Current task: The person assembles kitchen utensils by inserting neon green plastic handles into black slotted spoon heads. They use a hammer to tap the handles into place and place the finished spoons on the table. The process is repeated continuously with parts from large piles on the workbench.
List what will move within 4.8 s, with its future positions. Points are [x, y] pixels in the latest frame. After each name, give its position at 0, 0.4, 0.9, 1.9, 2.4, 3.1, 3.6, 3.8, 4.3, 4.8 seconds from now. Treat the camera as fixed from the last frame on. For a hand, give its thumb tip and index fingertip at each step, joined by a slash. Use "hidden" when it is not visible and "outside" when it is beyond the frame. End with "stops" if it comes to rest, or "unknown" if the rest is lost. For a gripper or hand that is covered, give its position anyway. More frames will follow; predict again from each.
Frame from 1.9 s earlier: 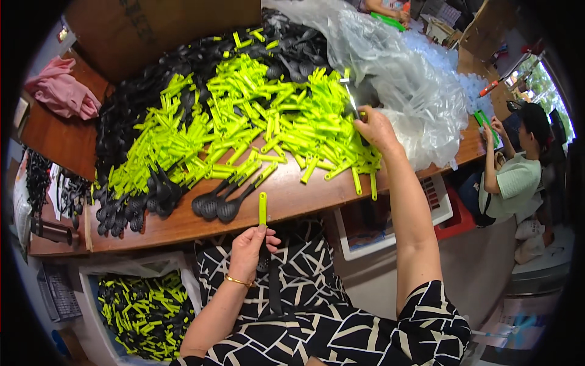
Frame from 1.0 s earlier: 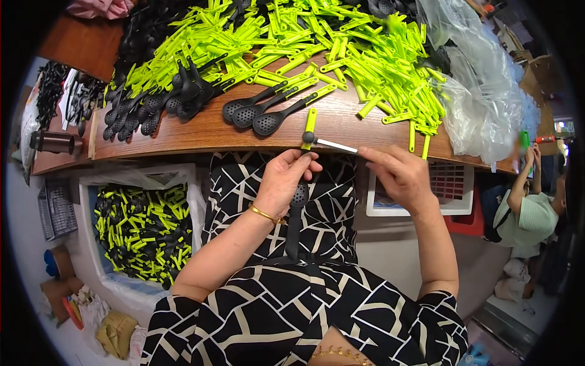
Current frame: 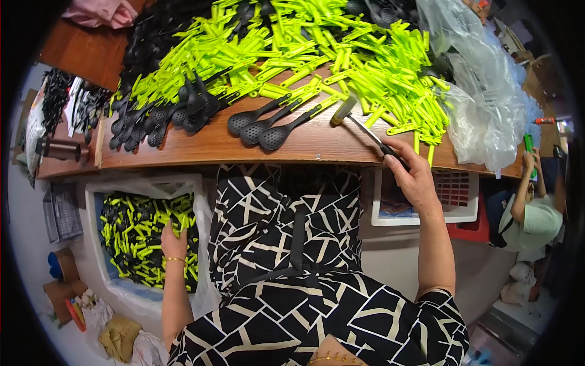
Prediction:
small hammer with black grip: [370, 134] [388, 118] stops
black slotted spoon with green handle: [298, 122] [314, 112] [309, 126] [310, 134] [307, 136] [305, 139] [311, 137] [317, 142] [319, 152] [290, 173]
neon green handle cover: hidden hidden hidden hidden hidden hidden [346, 104] [331, 124] [329, 140] [294, 148]
neon green handle cover: hidden hidden [384, 81] [399, 76] hidden hidden hidden hidden hidden hidden
left hand: [181, 222]/[175, 216] [312, 135]/[313, 114] [308, 130]/[308, 116] [315, 135]/[314, 125] [309, 135]/[311, 127] [309, 135]/[310, 128] [314, 137]/[316, 127] [321, 144]/[323, 131] [328, 151]/[327, 148] [291, 165]/[298, 171]
right hand: [390, 158]/[387, 144] [412, 129]/[411, 119] [370, 78]/[370, 75] [398, 80]/[400, 58] [387, 64]/[385, 51] [371, 79]/[374, 74] [357, 104]/[349, 97] [342, 126]/[332, 117] [337, 144]/[333, 130] [408, 126]/[411, 114]

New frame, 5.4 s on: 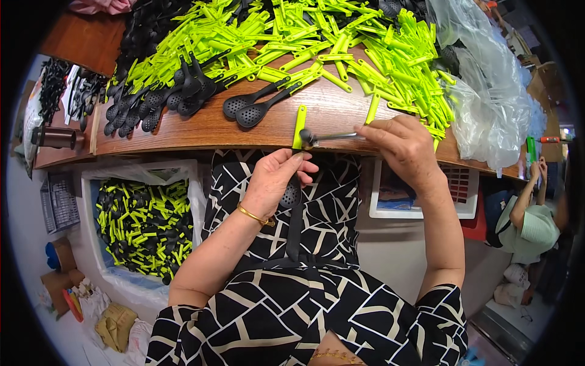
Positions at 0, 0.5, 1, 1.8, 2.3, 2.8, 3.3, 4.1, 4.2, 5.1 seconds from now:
small hammer with black grip: [347, 136] [360, 121] [392, 104] [392, 104] [392, 104] [392, 104] [392, 104] [392, 104] [392, 104] [384, 104]
black slotted spoon with green handle: [274, 101] [274, 101] [274, 101] [284, 100] [289, 103] [281, 106] [298, 110] [303, 136] [301, 141] [265, 162]
neon green handle cover: hidden hidden hidden hidden hidden hidden [366, 66] [326, 109] [326, 116] [270, 134]
left hand: [301, 154]/[309, 157] [290, 158]/[294, 152] [165, 216]/[157, 205] [284, 107]/[285, 94] [292, 104]/[292, 89] [283, 109]/[281, 95] [302, 111]/[301, 98] [311, 131]/[319, 130] [312, 140]/[320, 138] [270, 154]/[271, 151]
right hand: [380, 141]/[364, 127] [382, 135]/[375, 118] [391, 87]/[393, 82] [369, 72]/[370, 65] [398, 67]/[391, 53] [393, 45]/[384, 37] [364, 67]/[366, 56] [323, 138]/[300, 124] [323, 145]/[303, 134] [400, 116]/[404, 103]

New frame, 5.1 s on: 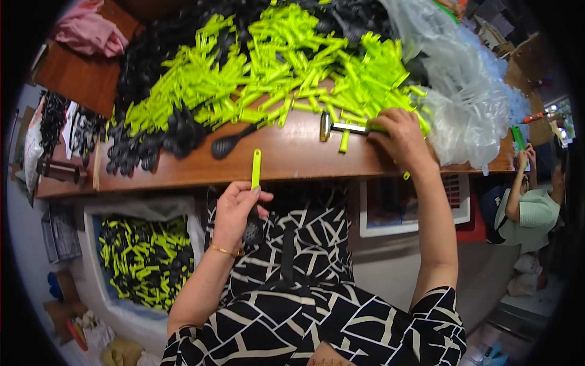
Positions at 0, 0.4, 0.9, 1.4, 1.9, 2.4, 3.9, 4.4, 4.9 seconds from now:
small hammer with black grip: [356, 128] [356, 117] [271, 169] [323, 114] [389, 88] stops
neon green handle piece: hidden hidden hidden hidden hidden hidden [328, 62] [351, 55] hidden
left hand: [257, 188]/[258, 185] [255, 178]/[269, 188] [263, 184]/[273, 187] [250, 183]/[263, 188] [170, 220]/[166, 213] [251, 140]/[250, 130] stops
right hand: [374, 136]/[376, 123] [377, 120]/[378, 114] [319, 165]/[294, 156] [352, 123]/[342, 111] [361, 97]/[352, 87] [343, 83]/[335, 80] [338, 59]/[330, 55] [346, 53]/[349, 41] [339, 68]/[335, 60]

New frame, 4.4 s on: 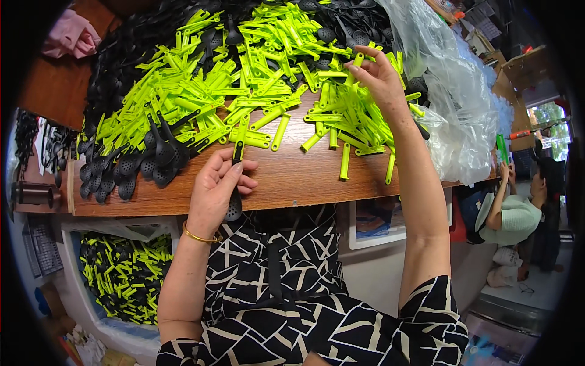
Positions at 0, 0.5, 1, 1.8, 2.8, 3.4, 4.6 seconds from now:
small hammer with black grip: [417, 126] [417, 126] [417, 126] [417, 126] [311, 145] [245, 198] [293, 158]
black slotted spoon with green handle: [237, 165] [235, 166] [240, 163] [255, 188] [215, 217] [215, 215] [207, 244]
neon green handle cover: hidden hidden [319, 85] [266, 172] [211, 187] [210, 188] [220, 239]
left hand: [239, 163]/[243, 154] [239, 164]/[242, 153] [245, 164]/[248, 151] [262, 183]/[266, 178] [213, 209]/[231, 211] [220, 213]/[230, 211] [215, 248]/[206, 233]
right hand: [350, 66]/[353, 51] [338, 79]/[335, 70] [330, 88]/[327, 84] [272, 171]/[267, 159] [352, 155]/[342, 141] [293, 189]/[274, 180] [229, 244]/[209, 234]

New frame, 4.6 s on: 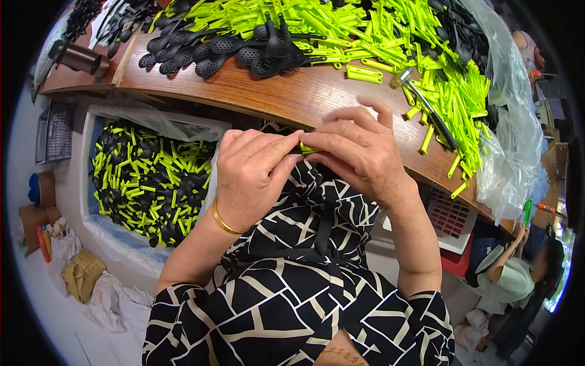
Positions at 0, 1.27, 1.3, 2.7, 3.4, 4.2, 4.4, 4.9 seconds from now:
small hammer with black grip: [425, 104] [436, 94] [432, 97] [457, 106] stops
black slotted spoon with green handle: [294, 148] [307, 142] [308, 142] [212, 149] hidden hidden hidden hidden
black slotted spoon with green handle: [286, 35] [286, 35] [286, 35] [286, 35] [282, 29] [285, 23] [328, 47] [355, 124]
neon green handle cover: [311, 148] [331, 119] [331, 119] [225, 121] hidden hidden hidden hidden
neon green handle cover: [363, 78] [363, 78] [363, 78] [363, 78] [371, 86] [373, 113] [393, 115] [400, 122]
left hand: [296, 157]/[299, 135] [307, 148]/[312, 141] [308, 148]/[312, 141] [216, 156]/[220, 138] [285, 38]/[280, 25] [291, 29]/[278, 26] [331, 58]/[319, 50] [364, 132]/[367, 118]
right hand: [315, 158]/[307, 137] [440, 130]/[445, 114] [437, 135]/[442, 116] [464, 127]/[469, 111] [383, 87]/[376, 81] [374, 121]/[372, 111] [385, 121]/[385, 109] [393, 129]/[398, 118]

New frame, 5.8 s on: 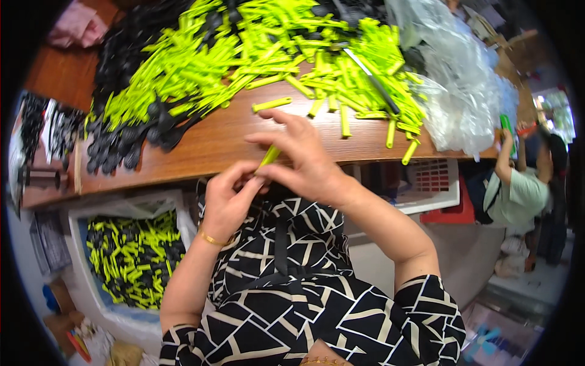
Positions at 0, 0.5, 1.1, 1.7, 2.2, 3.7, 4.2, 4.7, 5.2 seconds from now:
small hammer with black grip: [370, 77] [369, 73] [329, 113] [255, 160] [274, 146] [368, 72] [377, 89] stops
black slotted spoon with green handle: [258, 174] [220, 180] [227, 175] [226, 162] [223, 167] hidden hidden hidden hidden
neon green handle cover: [270, 156] [219, 153] [227, 144] [229, 133] [231, 141] hidden hidden hidden hidden
left hand: [260, 178]/[262, 170] [220, 174]/[231, 179] [229, 175]/[238, 178] [228, 169]/[237, 171] [221, 171]/[234, 169] [147, 237]/[135, 243] [177, 142]/[163, 119] [189, 119]/[175, 99] [185, 121]/[179, 106]
right hand: [264, 170]/[255, 139] [383, 87]/[384, 77] [350, 144]/[345, 118] [302, 165]/[271, 158] [302, 164]/[286, 142] [349, 98]/[348, 78] [275, 103]/[279, 95] [279, 107]/[276, 102] [292, 106]/[293, 100]

